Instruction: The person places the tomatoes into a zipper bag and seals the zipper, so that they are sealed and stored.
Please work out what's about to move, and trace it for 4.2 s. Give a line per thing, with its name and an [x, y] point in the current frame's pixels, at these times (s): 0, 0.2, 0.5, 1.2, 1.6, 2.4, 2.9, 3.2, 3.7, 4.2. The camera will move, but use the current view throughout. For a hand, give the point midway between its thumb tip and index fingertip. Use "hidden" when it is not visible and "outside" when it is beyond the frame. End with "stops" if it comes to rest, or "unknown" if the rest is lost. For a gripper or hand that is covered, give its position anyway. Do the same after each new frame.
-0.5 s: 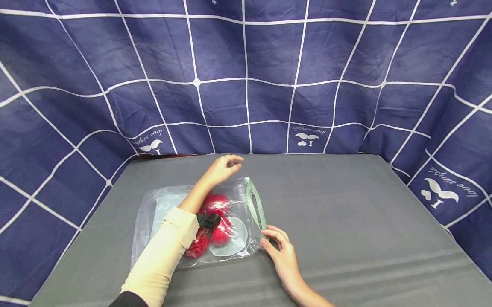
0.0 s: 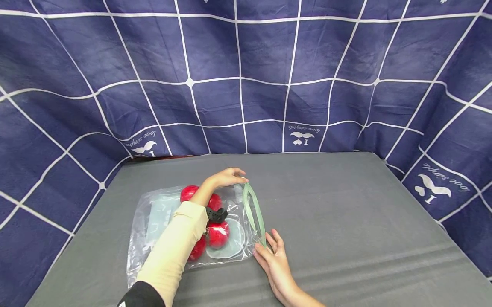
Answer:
clear zipper bag of tomatoes: [196, 227] [197, 226] [196, 227] [209, 232] [221, 238] [236, 234] [243, 231] [242, 223] [245, 210] [247, 212]
left hand: [242, 179] [242, 182] [237, 184] [221, 182] [218, 184] [207, 190] [208, 199] [202, 183] [189, 158] [196, 163]
right hand: [263, 240] [256, 241] [252, 238] [267, 235] [286, 219] [286, 183] [280, 171] [282, 160] [295, 140] [292, 150]

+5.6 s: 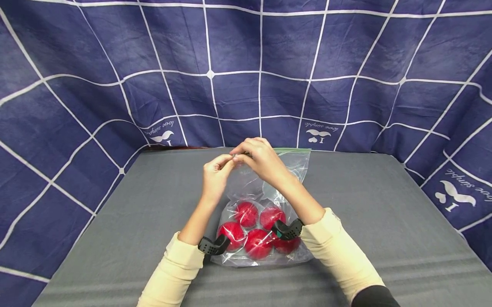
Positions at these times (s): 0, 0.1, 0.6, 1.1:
left hand: [235, 159] [235, 160] [211, 158] [201, 155]
right hand: [229, 159] [230, 160] [260, 153] [306, 150]

